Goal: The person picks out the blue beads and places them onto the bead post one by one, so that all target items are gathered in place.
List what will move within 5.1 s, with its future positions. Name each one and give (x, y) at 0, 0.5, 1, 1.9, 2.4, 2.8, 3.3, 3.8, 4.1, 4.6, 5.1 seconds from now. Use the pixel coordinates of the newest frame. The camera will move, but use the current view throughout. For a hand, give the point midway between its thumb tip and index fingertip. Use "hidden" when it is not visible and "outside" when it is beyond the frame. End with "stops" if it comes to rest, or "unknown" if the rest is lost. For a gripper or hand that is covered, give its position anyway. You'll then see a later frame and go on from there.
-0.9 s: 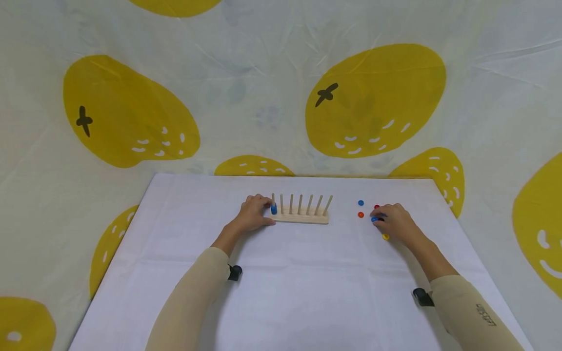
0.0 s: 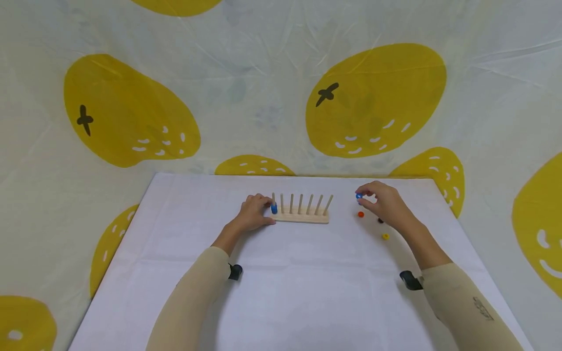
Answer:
blue bead: (358, 196) (329, 188) (299, 186) (272, 192) (273, 194) (273, 195) (274, 203) hidden hidden hidden hidden
right hand: (364, 199) (333, 190) (302, 189) (276, 194) (277, 196) (278, 196) (279, 195) (287, 193) (304, 191) (346, 190) (366, 195)

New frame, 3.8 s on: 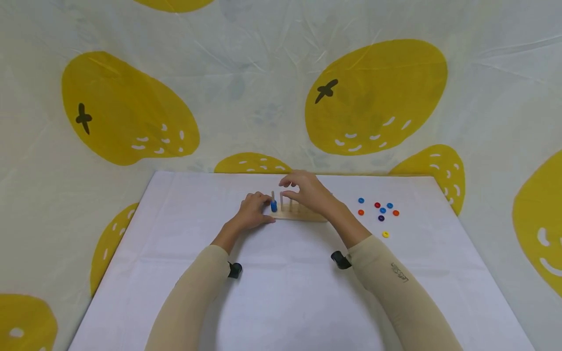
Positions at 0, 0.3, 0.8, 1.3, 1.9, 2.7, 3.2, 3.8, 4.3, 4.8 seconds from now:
blue bead: (361, 200) (361, 200) (361, 200) (361, 200) (361, 200) (361, 200) (357, 192) (338, 179) (308, 182) (284, 188)
right hand: (286, 191) (303, 189) (345, 188) (366, 193) (367, 200) (368, 201) (364, 193) (344, 181) (313, 185) (289, 190)

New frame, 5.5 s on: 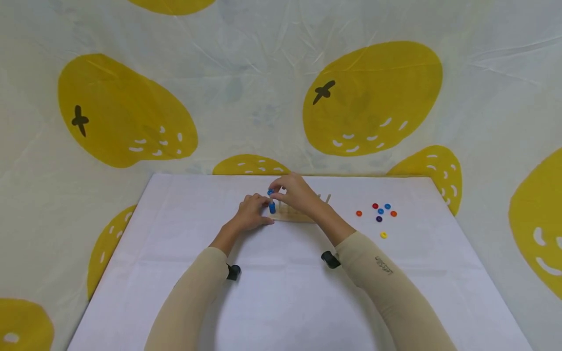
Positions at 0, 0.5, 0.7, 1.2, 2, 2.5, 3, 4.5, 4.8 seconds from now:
blue bead: (270, 191) (271, 194) (271, 194) (272, 202) hidden hidden hidden hidden hidden
right hand: (275, 194) (276, 196) (277, 196) (278, 194) (311, 190) (348, 187) (376, 194) (387, 213) (387, 212)

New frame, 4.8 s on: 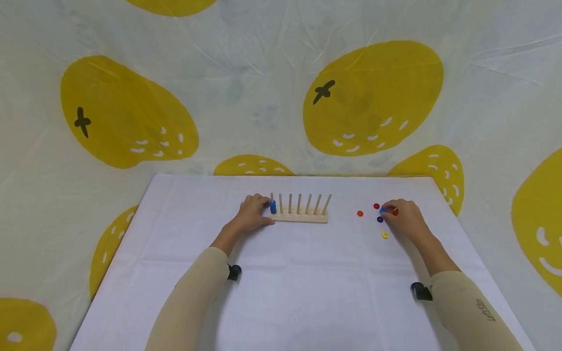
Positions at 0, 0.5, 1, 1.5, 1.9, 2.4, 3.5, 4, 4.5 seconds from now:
blue bead: (382, 210) (374, 203) (349, 189) (317, 183) (291, 184) (274, 188) (272, 193) (273, 201) hidden
right hand: (389, 212) (380, 205) (356, 193) (322, 186) (296, 187) (278, 192) (277, 196) (284, 193) (318, 191)

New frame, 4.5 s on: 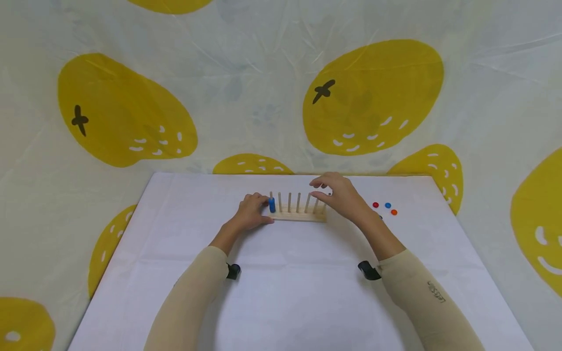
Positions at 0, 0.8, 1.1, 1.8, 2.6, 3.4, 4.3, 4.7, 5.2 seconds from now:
blue bead: (387, 205) hidden hidden (388, 205) (388, 205) (368, 193) (307, 183) (284, 187) (272, 190)
right hand: (317, 191) (378, 190) (388, 195) (394, 207) (394, 207) (374, 196) (312, 186) (288, 188) (276, 192)

